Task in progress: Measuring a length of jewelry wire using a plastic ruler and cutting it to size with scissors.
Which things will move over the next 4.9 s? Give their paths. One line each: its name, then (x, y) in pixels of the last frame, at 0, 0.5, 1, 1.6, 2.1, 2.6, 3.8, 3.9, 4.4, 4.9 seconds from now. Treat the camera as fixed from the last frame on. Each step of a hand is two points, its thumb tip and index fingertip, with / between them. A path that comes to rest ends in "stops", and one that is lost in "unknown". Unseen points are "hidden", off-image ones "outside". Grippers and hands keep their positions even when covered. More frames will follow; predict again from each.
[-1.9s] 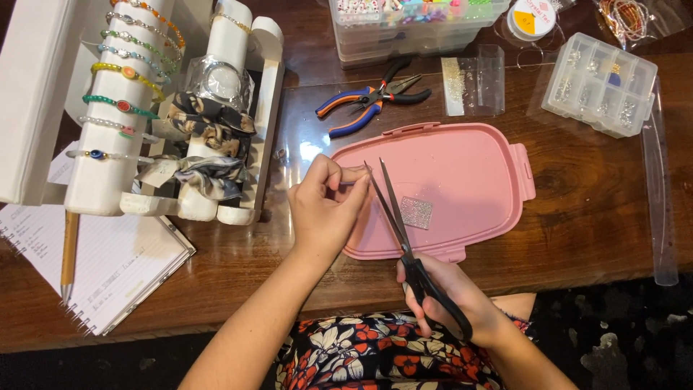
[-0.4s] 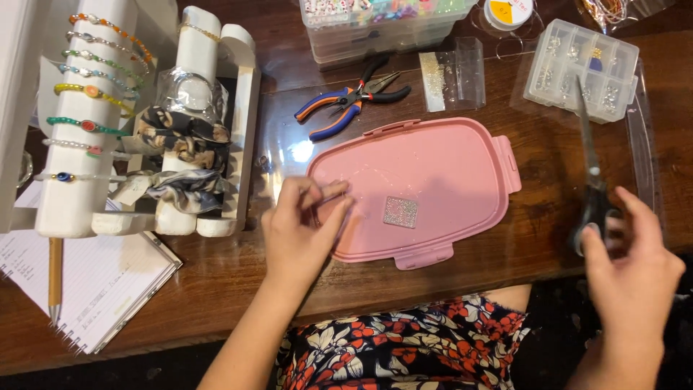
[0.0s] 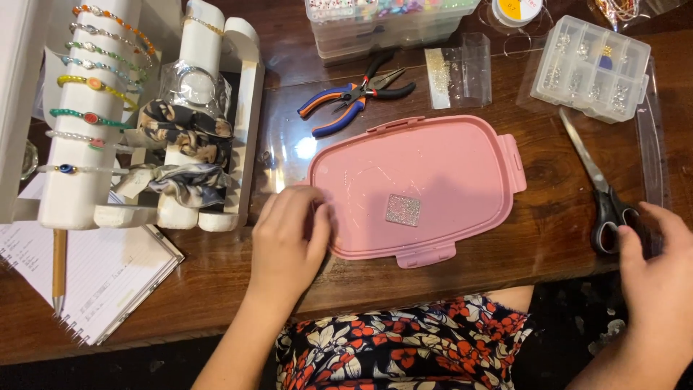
clear jewelry wire: (363, 179) (371, 176) (347, 178) (356, 180) (360, 168) (361, 158) (377, 143) (378, 143) (374, 160) (355, 146)
left hand: (322, 207)/(325, 200) (347, 165)/(335, 165) (326, 170)/(326, 168) (337, 179)/(337, 175) (351, 177)/(348, 172) (347, 174)/(346, 172) (329, 149)/(330, 161) (324, 146)/(323, 161) (317, 149)/(312, 166) (317, 162)/(310, 156)
right hand: (626, 227)/(639, 203) (465, 169)/(459, 164) (361, 162)/(362, 163) (367, 156)/(373, 151) (374, 151)/(383, 148) (377, 155)/(380, 149) (433, 105)/(428, 109) (443, 100)/(439, 99) (435, 106)/(430, 103) (392, 106)/(395, 103)

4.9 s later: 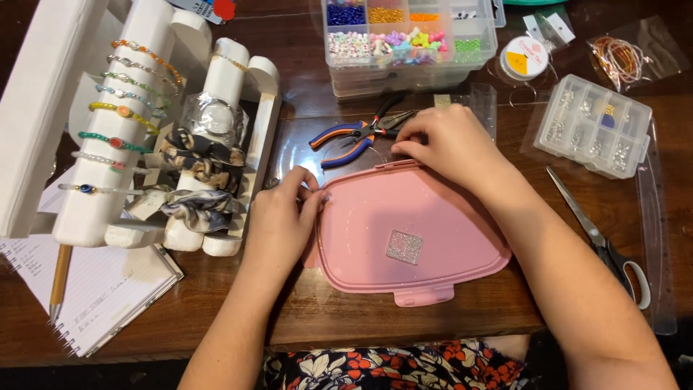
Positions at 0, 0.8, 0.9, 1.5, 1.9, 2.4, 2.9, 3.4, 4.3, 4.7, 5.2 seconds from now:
clear jewelry wire: (360, 184) (355, 196) (356, 193) (366, 169) (380, 185) (400, 161) (402, 150) (396, 176) (398, 208) (395, 200) (422, 187)
left hand: (321, 197)/(315, 190) (324, 196)/(331, 193) (322, 195)/(330, 190) (327, 207)/(344, 184) (331, 192)/(336, 183) (326, 139)/(330, 135) (323, 147)/(328, 144) (370, 178)/(372, 169) (395, 209)/(399, 200) (375, 186)/(382, 188) (410, 203)/(408, 204)
right hand: (398, 149)/(401, 146) (384, 156)/(389, 155) (385, 157)/(390, 156) (407, 151)/(395, 141) (433, 182)/(421, 178) (463, 158)/(458, 151) (466, 141)/(457, 140) (425, 177)/(423, 176) (395, 207)/(401, 213) (398, 203)/(415, 230) (411, 215)/(393, 181)

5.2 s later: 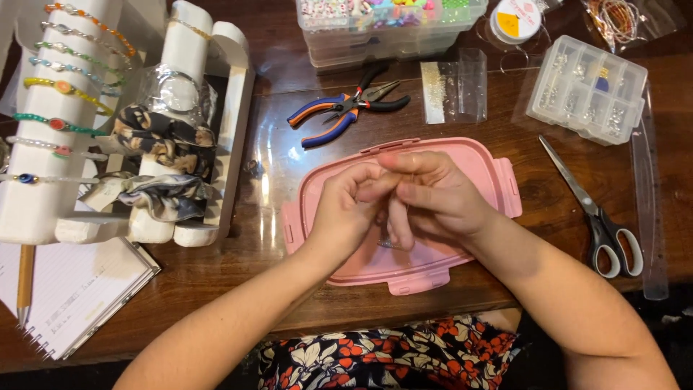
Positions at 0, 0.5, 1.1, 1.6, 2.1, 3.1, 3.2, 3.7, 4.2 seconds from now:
clear jewelry wire: (412, 165) (436, 176) (449, 238) (417, 223) (442, 225) (424, 219) (467, 238) (459, 254) (472, 246)
left hand: (399, 182)/(398, 183) (390, 206)/(408, 200) (420, 221)/(413, 226) (406, 225)/(401, 222) (417, 229)/(412, 235) (408, 202)/(412, 210) (408, 203)/(405, 214) (409, 210)/(408, 220) (406, 217)/(402, 229)
right hand: (402, 195)/(381, 159) (434, 234)/(397, 109) (547, 280)/(462, 64) (372, 228)/(422, 49) (312, 176)/(316, 143) (402, 157)/(398, 99) (382, 170)/(364, 134) (320, 305)/(294, 302) (371, 320)/(355, 327)

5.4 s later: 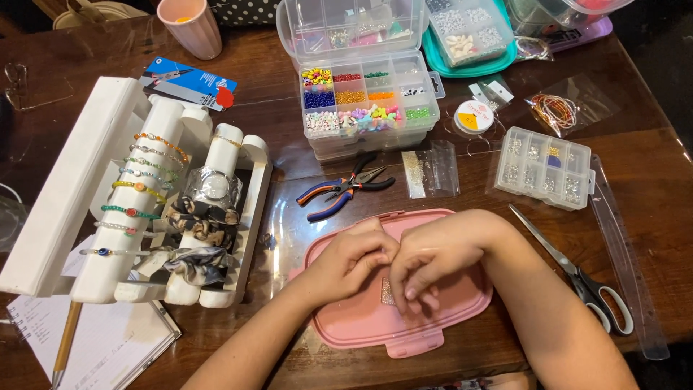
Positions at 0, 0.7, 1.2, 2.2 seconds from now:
clear jewelry wire: (398, 252) (370, 227) (369, 203) (375, 199)
left hand: (390, 254)/(391, 264) (357, 227)/(361, 232) (331, 221)/(340, 213) (319, 215)/(326, 206)
right hand: (405, 301)/(408, 317) (379, 226)/(377, 234) (407, 180)/(403, 180) (434, 145)/(438, 141)

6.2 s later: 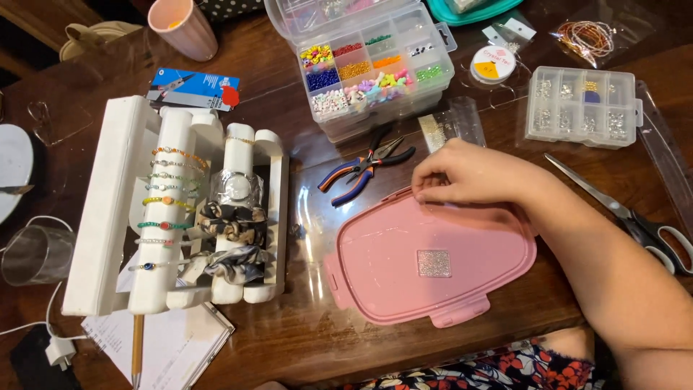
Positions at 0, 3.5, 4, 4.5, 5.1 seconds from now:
clear jewelry wire: (381, 230) (382, 227) (384, 226) (385, 223) (400, 205)
right hand: (419, 197)/(420, 198) (418, 204)/(423, 203) (421, 202)/(423, 201) (424, 198)/(426, 197) (405, 185)/(403, 185)

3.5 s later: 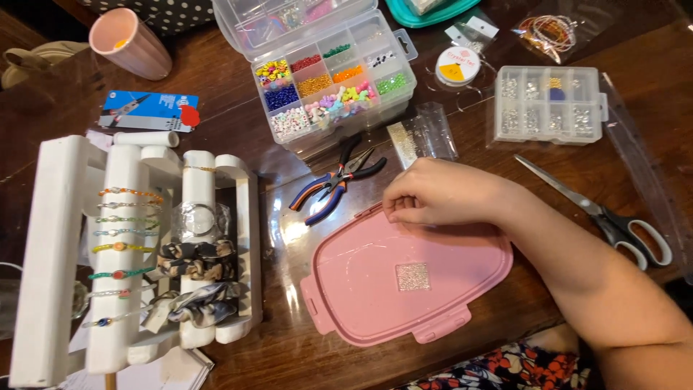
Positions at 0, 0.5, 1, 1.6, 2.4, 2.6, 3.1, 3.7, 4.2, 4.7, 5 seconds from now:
clear jewelry wire: (358, 247) (360, 246) (361, 243) (373, 227) (376, 240) (379, 241) (385, 243) (386, 246) (384, 242) stops
right hand: (393, 220)/(398, 219) (396, 218)/(398, 217) (398, 214)/(400, 213) (376, 207)/(373, 207) (428, 277)/(436, 284) (429, 278)/(427, 280) (431, 273)/(427, 281) (411, 286)/(427, 280) (391, 228)/(387, 225) (386, 229)/(382, 230) (387, 231)/(384, 230)

